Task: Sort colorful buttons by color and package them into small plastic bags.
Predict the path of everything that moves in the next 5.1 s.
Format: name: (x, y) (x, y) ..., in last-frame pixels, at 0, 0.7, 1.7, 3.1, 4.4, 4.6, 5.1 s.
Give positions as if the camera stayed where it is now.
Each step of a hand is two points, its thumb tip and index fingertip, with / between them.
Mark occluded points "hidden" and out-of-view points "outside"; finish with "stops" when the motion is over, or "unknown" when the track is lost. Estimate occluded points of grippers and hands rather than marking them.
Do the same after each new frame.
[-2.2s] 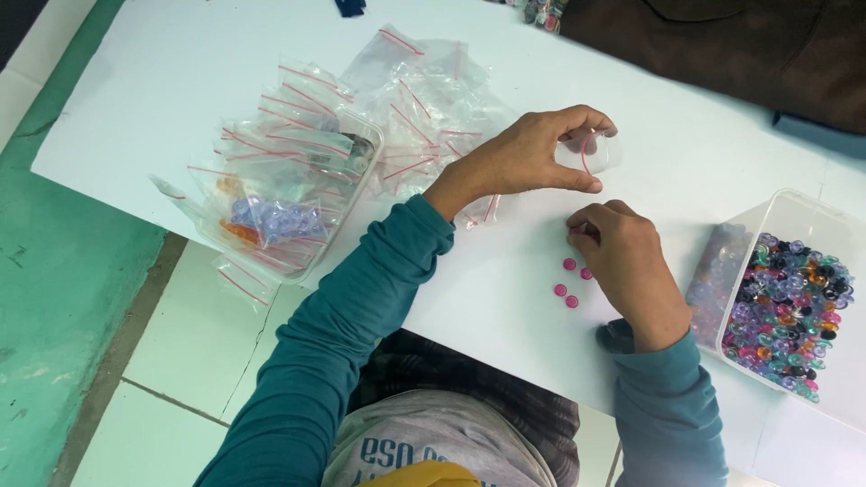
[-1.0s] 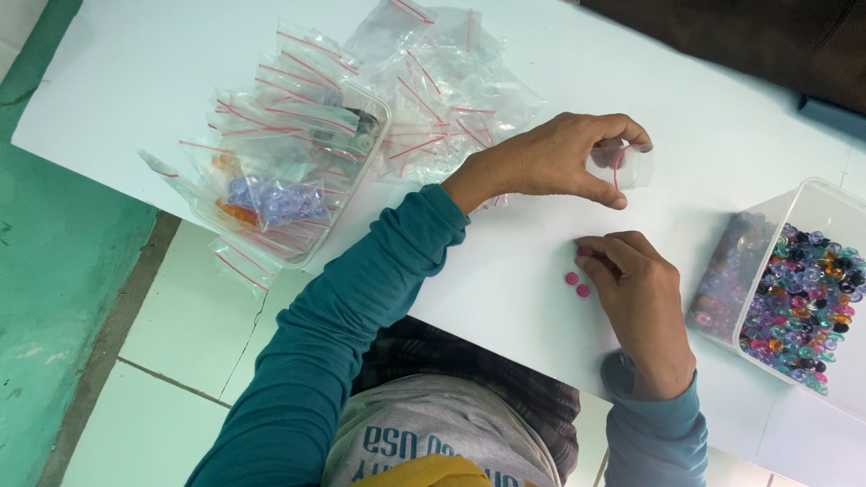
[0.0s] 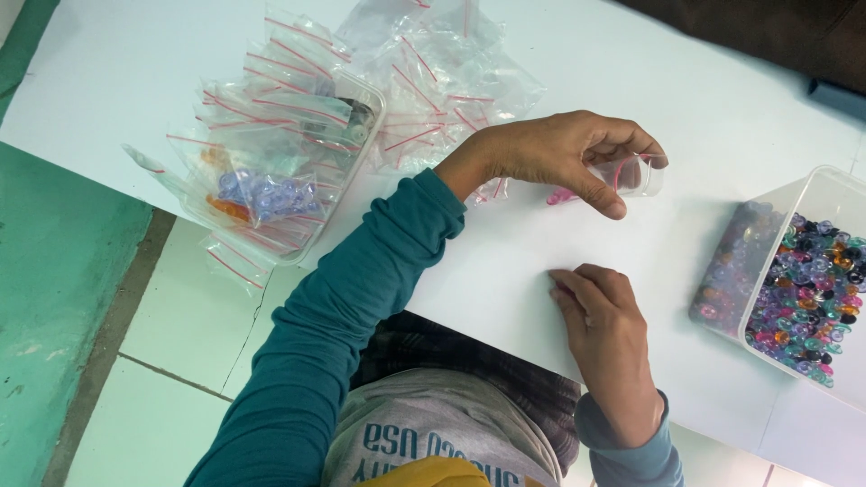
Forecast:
small clear zip bag: (616, 179) (618, 178) (650, 165) (647, 170) (649, 196) (640, 175) (607, 191)
left hand: (620, 216)/(659, 168) (624, 211)/(660, 174) (646, 184)/(663, 146) (655, 169)/(649, 178) (665, 162)/(661, 161) (662, 146)/(662, 146) (359, 193)/(333, 162)
right hand: (561, 292)/(558, 274) (668, 171)/(678, 151) (656, 174)/(649, 175) (683, 173)/(687, 165) (683, 180)/(679, 187) (687, 182)/(684, 182) (662, 181)/(658, 179)

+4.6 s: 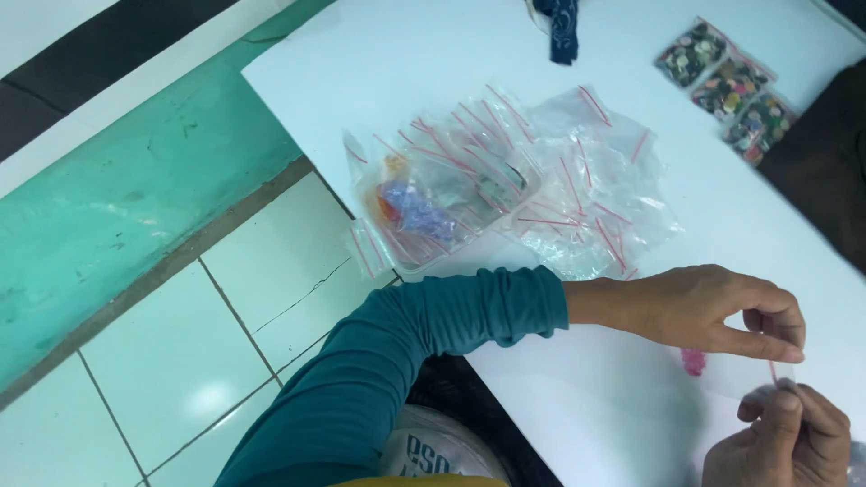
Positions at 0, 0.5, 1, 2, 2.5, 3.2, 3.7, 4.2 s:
small clear zip bag: (741, 365) (699, 362) (647, 298) (515, 108) (499, 129) (491, 153) stops
bunch of filled zip bags: (474, 138) (474, 138) (474, 138) (464, 154) (468, 140) stops
left hand: (792, 361)/(787, 358) (483, 252)/(477, 218) (497, 164)/(539, 92) (439, 140)/(453, 150) (444, 143)/(468, 128) (555, 163)/(597, 103) outside outside
right hand: (791, 399)/(786, 396) (770, 387)/(764, 382) (708, 297)/(699, 297) (549, 72)/(543, 76) (493, 151)/(503, 103) (602, 255)/(617, 182) outside outside

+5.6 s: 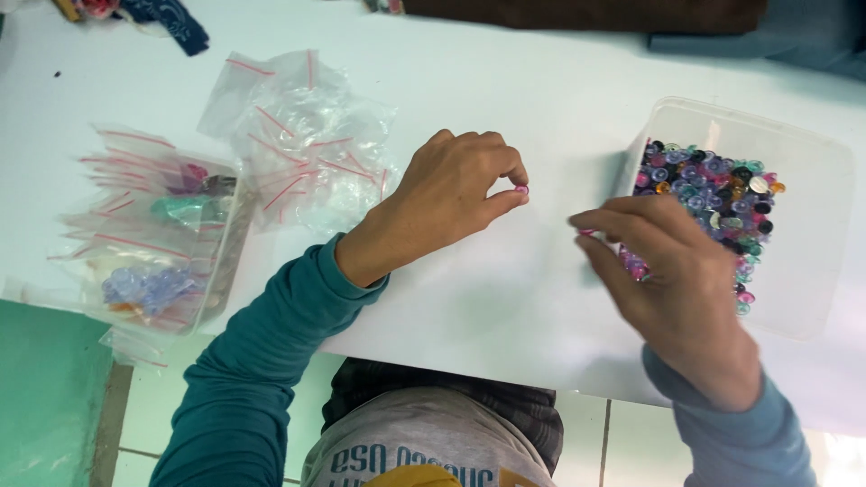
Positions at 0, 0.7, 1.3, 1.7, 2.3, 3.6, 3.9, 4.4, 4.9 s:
pink button: (521, 191) (491, 191) (469, 192) stops
pink button: (586, 233) (529, 209) (493, 193) stops
left hand: (524, 192)/(513, 191) (507, 187)/(509, 166) (632, 239)/(644, 255) (641, 233)/(644, 247) (647, 211)/(650, 229) (588, 226)/(578, 224) (629, 232)/(642, 250) (645, 221)/(642, 240) (497, 212)/(490, 215)
right hand: (582, 239)/(579, 219) (518, 235)/(510, 219) (701, 259)/(701, 267) (700, 253)/(693, 250) (696, 246)/(690, 235) (661, 234)/(646, 217) (700, 246)/(694, 256) (675, 250)/(688, 250) (576, 228)/(576, 217)

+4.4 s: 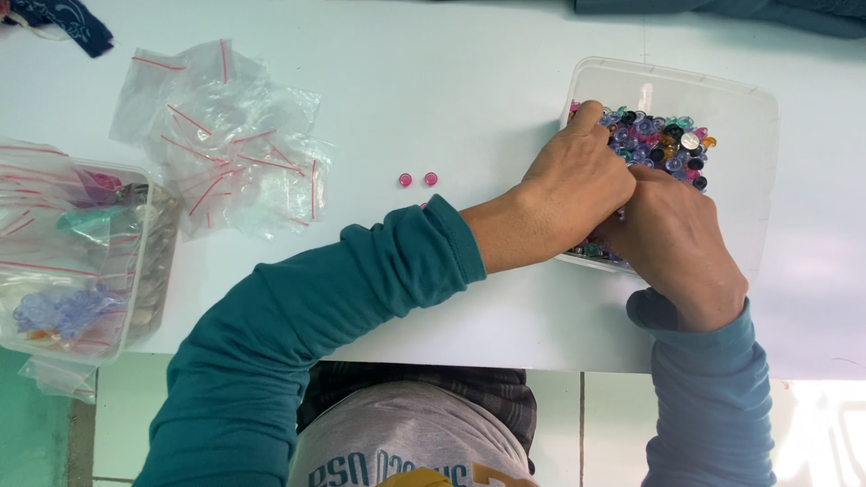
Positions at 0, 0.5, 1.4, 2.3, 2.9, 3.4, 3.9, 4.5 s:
pink button: hidden (429, 211) hidden hidden hidden hidden hidden (396, 256)
pink button: hidden (495, 207) hidden hidden hidden hidden hidden (420, 245)
left hand: (577, 195)/(574, 215) (415, 202)/(406, 206) (484, 223)/(480, 224) (603, 166)/(598, 173) (598, 161)/(593, 183) (608, 199)/(596, 186) (550, 201)/(547, 197) (391, 291)/(394, 277)
right hand: (609, 221)/(621, 221) (490, 211)/(488, 200) (559, 224)/(558, 212) (614, 232)/(616, 224) (608, 210)/(612, 220) (637, 196)/(632, 205) (630, 185)/(622, 176) (416, 281)/(422, 272)

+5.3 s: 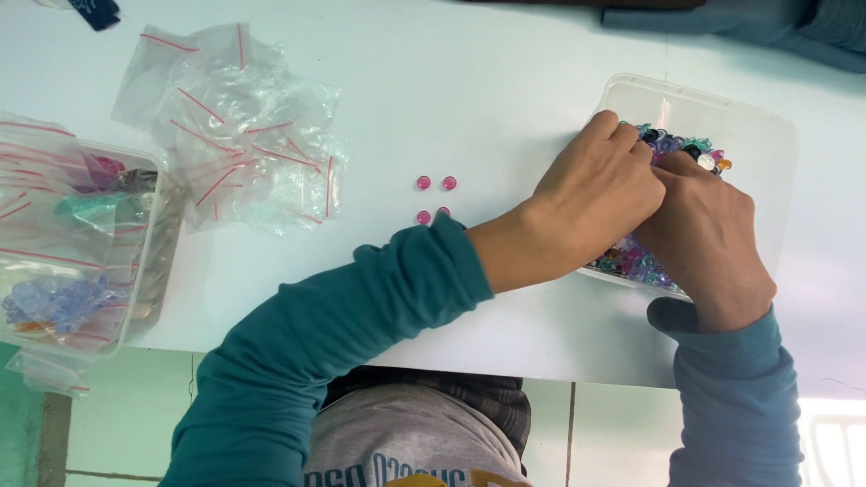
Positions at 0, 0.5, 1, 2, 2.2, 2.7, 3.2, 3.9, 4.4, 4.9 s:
small clear zip bag: hidden hidden hidden (246, 193) (246, 193) (246, 193) (263, 212) (264, 218) (334, 119) (340, 140)
pink button: hidden hidden hidden (433, 153) hidden hidden hidden (410, 167) (410, 167) hidden
left hand: (599, 194)/(610, 209) (604, 174)/(607, 195) (625, 143)/(628, 168) (429, 146)/(427, 142) (435, 143)/(414, 134) (275, 208)/(272, 196) (266, 218)/(270, 195) (287, 218)/(280, 178) (359, 124)/(345, 130) (371, 127)/(359, 139)
right hand: (656, 204)/(652, 213) (654, 202)/(645, 209) (651, 186)/(648, 193) (448, 154)/(447, 144) (432, 155)/(427, 134) (333, 197)/(296, 188) (309, 190)/(300, 194) (311, 186)/(306, 202) (373, 119)/(371, 106) (342, 164)/(343, 146)

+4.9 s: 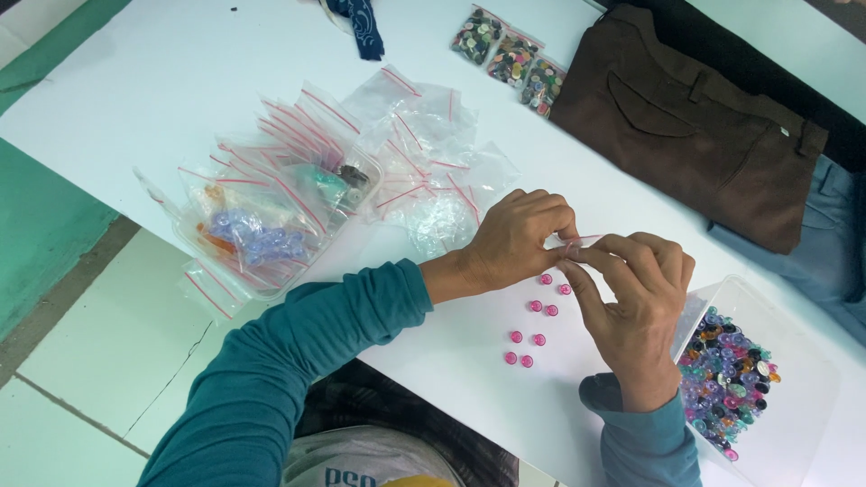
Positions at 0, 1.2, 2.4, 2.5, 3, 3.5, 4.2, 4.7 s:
small clear zip bag: (574, 245) (553, 251) (552, 251) (553, 254) (551, 259) (551, 261) (518, 155) (483, 126)
pink button: (564, 288) (564, 288) hidden hidden (581, 260) hidden hidden hidden
left hand: (586, 243)/(561, 243) (561, 281)/(578, 247) (557, 279)/(570, 249) (556, 283)/(570, 250) (559, 288)/(567, 261) (555, 291)/(570, 263) (547, 173)/(542, 144) (522, 124)/(502, 102)
right hand: (562, 259)/(573, 249) (576, 272)/(578, 269) (555, 291)/(552, 287) (551, 291)/(550, 282) (579, 263)/(585, 249) (591, 262)/(585, 256) (535, 210)/(531, 176) (529, 161)/(523, 141)

